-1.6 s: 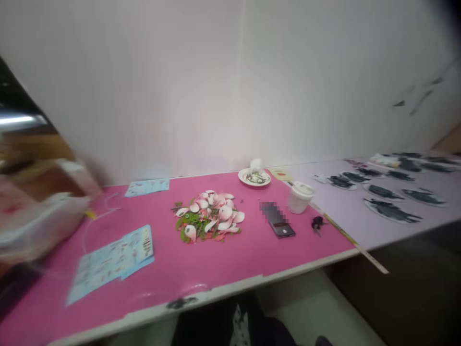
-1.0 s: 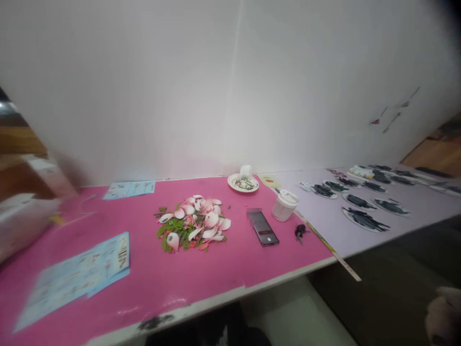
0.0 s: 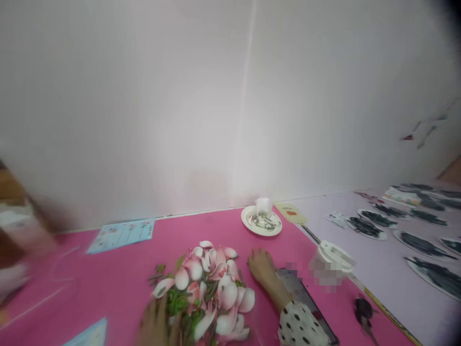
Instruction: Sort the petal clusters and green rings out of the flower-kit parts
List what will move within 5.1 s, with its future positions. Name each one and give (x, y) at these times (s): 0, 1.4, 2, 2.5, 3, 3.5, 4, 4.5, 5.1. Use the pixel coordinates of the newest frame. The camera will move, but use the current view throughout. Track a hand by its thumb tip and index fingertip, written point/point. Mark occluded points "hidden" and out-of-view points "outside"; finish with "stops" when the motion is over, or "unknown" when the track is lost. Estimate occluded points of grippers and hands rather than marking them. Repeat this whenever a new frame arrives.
stack of pink-white petals: hidden (215, 339) (192, 326) (197, 336) (207, 339) (208, 338) (203, 332) (204, 340) outside
left hand: (172, 312)/(163, 296) outside/(215, 320) (200, 329)/(204, 333) (199, 323)/(208, 335) (203, 327)/(220, 328) (211, 338)/(219, 318) (211, 341)/(215, 328) outside/(218, 340) (214, 345)/(223, 328)
right hand: (252, 256)/(249, 255) (222, 337)/(221, 332) (238, 336)/(233, 338) (232, 313)/(234, 318) outside outside/(208, 330) (221, 323)/(219, 308) (241, 306)/(235, 306) (223, 334)/(218, 328)

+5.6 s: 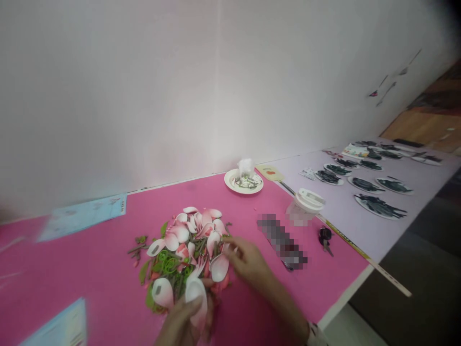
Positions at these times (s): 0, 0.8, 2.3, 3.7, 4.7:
stack of pink-white petals: (196, 298) (207, 293) (194, 280) (191, 281) (197, 288)
left hand: (202, 296)/(211, 282) (209, 300)/(216, 291) (196, 280)/(196, 257) (194, 281)/(200, 266) (199, 292)/(200, 285)
right hand: (227, 255)/(221, 245) (214, 265)/(211, 267) (205, 266)/(203, 264) (207, 295)/(197, 278) (233, 239)/(233, 243)

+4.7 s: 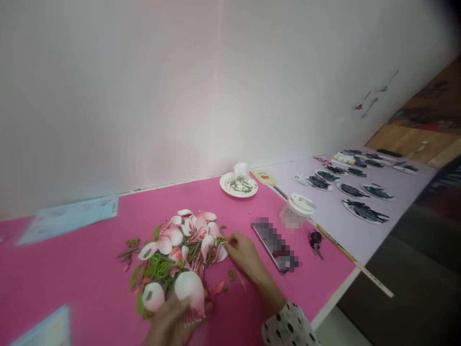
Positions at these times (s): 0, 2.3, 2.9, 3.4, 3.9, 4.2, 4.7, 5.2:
stack of pink-white petals: (190, 291) (148, 199) (141, 200) (140, 205) stops
stack of pink-white petals: (153, 297) (153, 297) (153, 297) (153, 297) (153, 297) (156, 293) (162, 286) (167, 279)
left hand: (192, 295)/(193, 289) (155, 196)/(149, 194) (153, 201)/(149, 191) (168, 214)/(163, 204) (143, 272)/(145, 272) (153, 296)/(141, 267) unknown

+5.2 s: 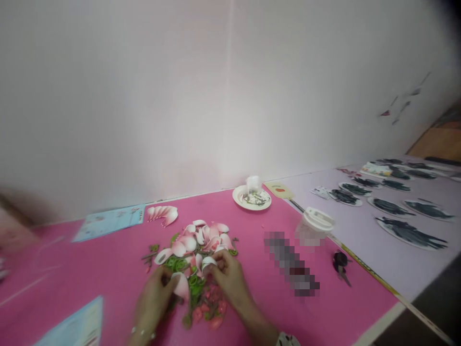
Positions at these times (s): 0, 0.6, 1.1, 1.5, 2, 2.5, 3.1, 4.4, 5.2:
stack of pink-white petals: (180, 285) (173, 276) (159, 266) (195, 293) (199, 300) (203, 302) (204, 302) (200, 295) (197, 291)
left hand: (179, 273)/(172, 282) (170, 265)/(171, 265) (155, 261)/(152, 262) (190, 276)/(194, 272) (202, 283)/(208, 269) (199, 287)/(207, 278) (202, 289)/(208, 270) (200, 288)/(201, 270) (195, 277)/(202, 262)
right hand: (210, 267)/(210, 264) (213, 258)/(217, 260) (215, 256)/(218, 257) (199, 276)/(200, 271) (203, 280)/(196, 280) (214, 263)/(217, 248) (224, 264)/(219, 252) (220, 250)/(224, 259) (203, 291)/(195, 292)

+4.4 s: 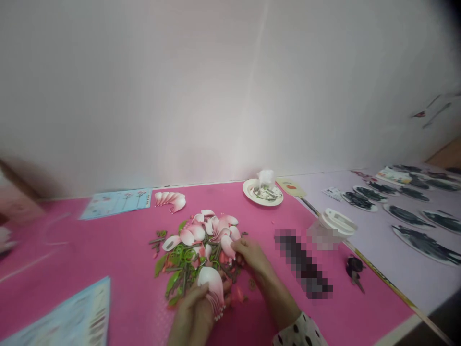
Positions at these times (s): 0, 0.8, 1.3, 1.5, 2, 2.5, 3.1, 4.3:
left hand: (212, 281)/(212, 261) (210, 271)/(215, 255) (200, 268)/(205, 254) (200, 268)/(210, 258) (204, 272)/(207, 257) (208, 273)/(211, 254) (209, 274)/(209, 255) (212, 276)/(212, 259)
right hand: (232, 243)/(235, 253) (219, 287)/(210, 287) (226, 252)/(219, 241) (237, 235)/(236, 232) (239, 239)/(236, 244) (220, 264)/(219, 266) (221, 287)/(219, 290) (227, 292)/(223, 293)

